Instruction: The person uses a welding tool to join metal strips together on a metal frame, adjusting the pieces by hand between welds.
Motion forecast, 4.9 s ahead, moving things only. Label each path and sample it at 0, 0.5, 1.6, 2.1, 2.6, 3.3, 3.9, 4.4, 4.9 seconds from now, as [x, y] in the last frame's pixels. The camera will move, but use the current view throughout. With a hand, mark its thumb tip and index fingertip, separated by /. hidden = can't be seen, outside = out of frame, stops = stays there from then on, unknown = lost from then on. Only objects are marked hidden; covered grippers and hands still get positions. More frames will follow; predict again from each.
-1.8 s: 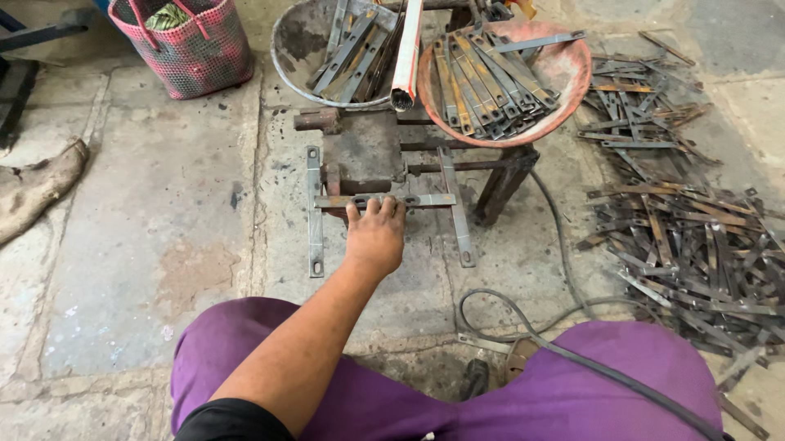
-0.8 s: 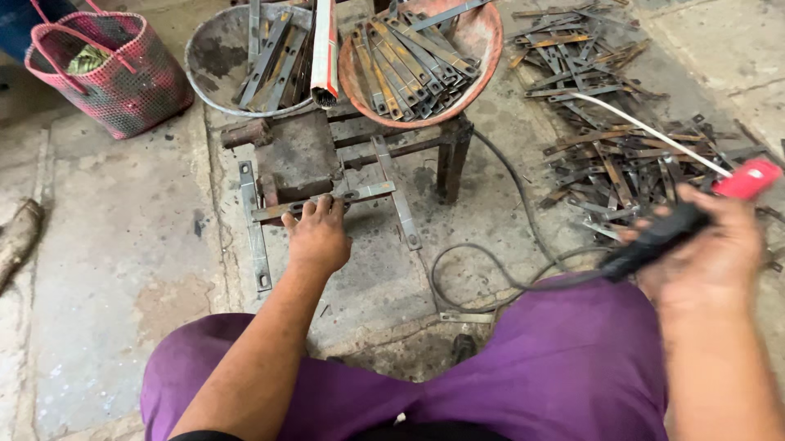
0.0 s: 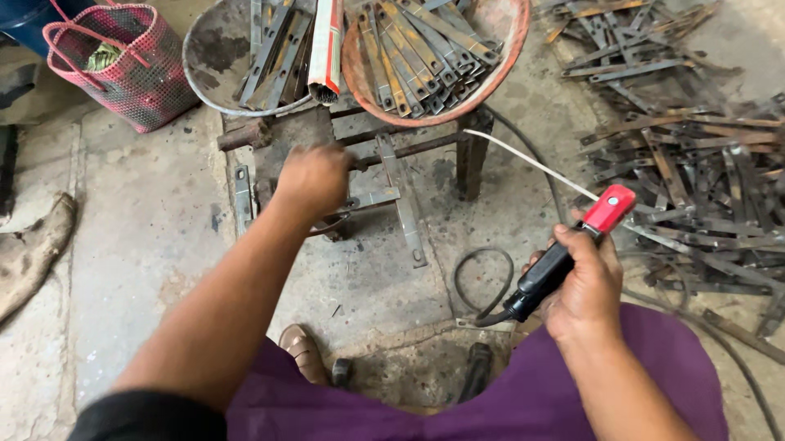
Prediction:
red and black welding electrode holder: [569, 251] [568, 237] [556, 233] [555, 234] [546, 237] [536, 243] [511, 254] [506, 262] [510, 262]
left hand: [339, 175]/[351, 170] [377, 147]/[404, 148] [387, 151]/[397, 158] [383, 147]/[400, 151] [361, 257]/[348, 213] [348, 245]/[339, 204] stops
right hand: [564, 233]/[574, 213] [564, 216]/[571, 201] [550, 213]/[558, 201] [550, 212]/[559, 199] [532, 214]/[549, 206] [528, 216]/[527, 219] [477, 256]/[500, 241] [474, 267]/[496, 255] [475, 268]/[502, 251]

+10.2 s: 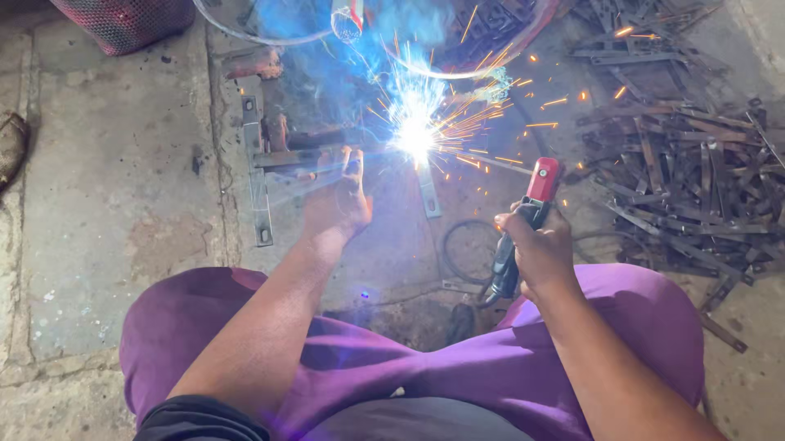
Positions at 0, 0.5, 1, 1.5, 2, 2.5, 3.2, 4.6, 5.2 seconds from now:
red and black welding electrode holder: [527, 220] [557, 204] [443, 218] [258, 285] [250, 272] [245, 271] [248, 265] [263, 259] [262, 248]
left hand: [368, 197]/[354, 152] [367, 196]/[354, 153] [366, 204]/[361, 149] [376, 190]/[375, 151] [376, 195]/[375, 149] [378, 192]/[378, 145] [379, 192]/[364, 141] [385, 188]/[378, 141] [380, 188]/[362, 134]
right hand: [502, 218]/[514, 211] [538, 184]/[551, 185] [408, 251]/[442, 200] [266, 327]/[251, 244] [259, 310]/[244, 234] [259, 310]/[234, 236] [265, 302]/[238, 230] [275, 296]/[253, 220] [264, 279]/[260, 202]

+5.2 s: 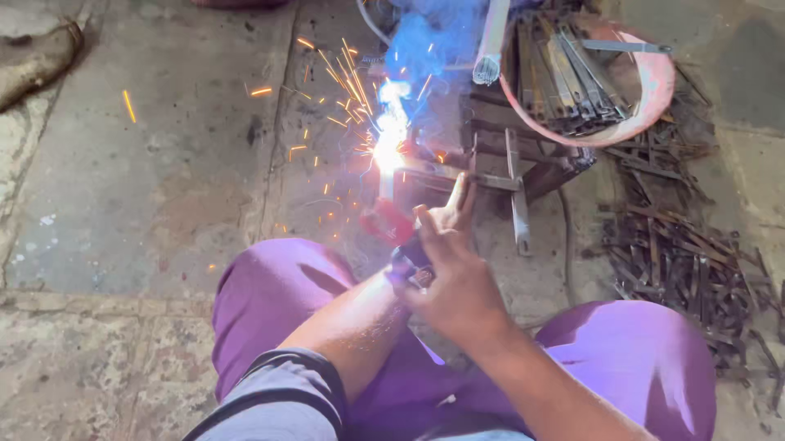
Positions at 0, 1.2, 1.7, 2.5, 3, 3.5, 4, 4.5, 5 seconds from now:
red and black welding electrode holder: [405, 243] [649, 264] [649, 262] [538, 244] [525, 248] stops
H-shaped assembly of metal strips: [453, 173] [415, 175] [438, 181] [406, 103] [409, 101] [401, 101] stops
left hand: [469, 222]/[476, 171] [429, 188]/[426, 179] [443, 190]/[441, 183] [416, 120]/[419, 103] [428, 125]/[429, 107] [423, 120]/[424, 107] [423, 119]/[424, 111] [419, 116]/[420, 113] [418, 120]/[419, 121]
right hand: [393, 270]/[421, 202] [643, 253]/[628, 258] [637, 253]/[630, 256] [507, 278]/[554, 228] [496, 280]/[539, 229] stops

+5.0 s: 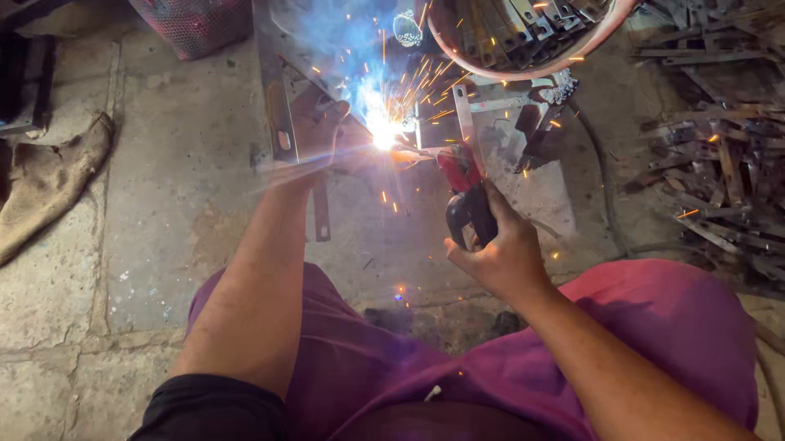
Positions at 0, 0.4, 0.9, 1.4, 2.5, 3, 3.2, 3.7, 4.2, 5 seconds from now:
red and black welding electrode holder: [467, 197] [470, 195] [548, 160] [503, 173] [468, 182] [468, 184] [467, 184] [470, 185] [471, 185] [482, 175]
H-shaped assembly of metal strips: [326, 98] [328, 98] [310, 85] [319, 108] [348, 86] stops
left hand: [347, 108]/[353, 107] [346, 106]/[337, 79] [332, 100]/[320, 76] [348, 132]/[348, 132] [369, 117]/[368, 119] [371, 126]/[369, 122] [367, 115]/[370, 121] [376, 111]/[373, 111] [369, 112]/[369, 116] [377, 113]/[377, 104]
right hand: [447, 245]/[482, 173] [449, 243]/[483, 174] [500, 175]/[525, 166] [472, 209]/[503, 169] [450, 234]/[480, 171] [450, 234]/[481, 169] [449, 235]/[478, 169] [450, 236]/[479, 167] [452, 236]/[477, 175] [459, 219]/[497, 158]

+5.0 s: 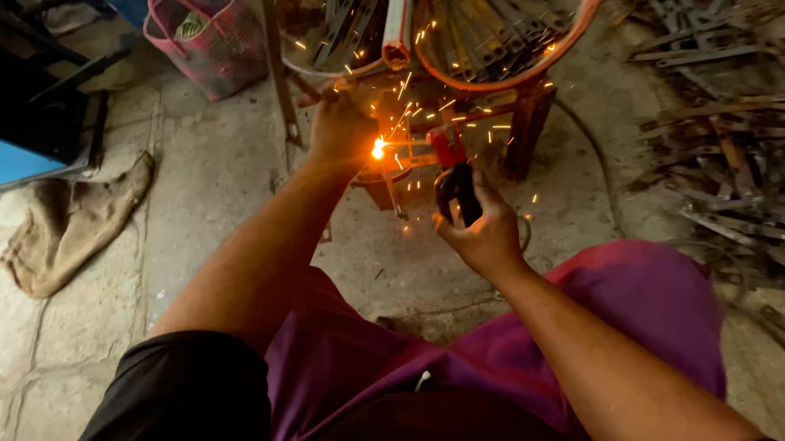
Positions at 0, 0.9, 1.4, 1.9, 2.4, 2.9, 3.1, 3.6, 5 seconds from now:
red and black welding electrode holder: [455, 178] [717, 380] [745, 367] hidden hidden hidden hidden hidden hidden
H-shaped assembly of metal strips: [334, 108] [748, 12] outside hidden hidden hidden hidden hidden hidden
yellowish slotted metal strip: hidden hidden hidden hidden hidden outside outside [414, 166] [305, 179]
rusty slotted metal strip: hidden hidden hidden hidden hidden outside outside [428, 175] [462, 88]
left hand: [363, 131]/[363, 123] outside [483, 168]/[484, 153] [480, 233]/[483, 222] [474, 234]/[477, 219] [471, 236]/[482, 218] [470, 229]/[478, 212] [430, 177]/[454, 182] [319, 196]/[296, 173]
right hand: [435, 218]/[464, 160] [754, 388]/outside outside [570, 108]/[594, 34] [472, 32]/[497, 6] [453, 39]/[474, 10] [477, 7]/outside [458, 222]/[460, 171] [471, 131]/[507, 66]

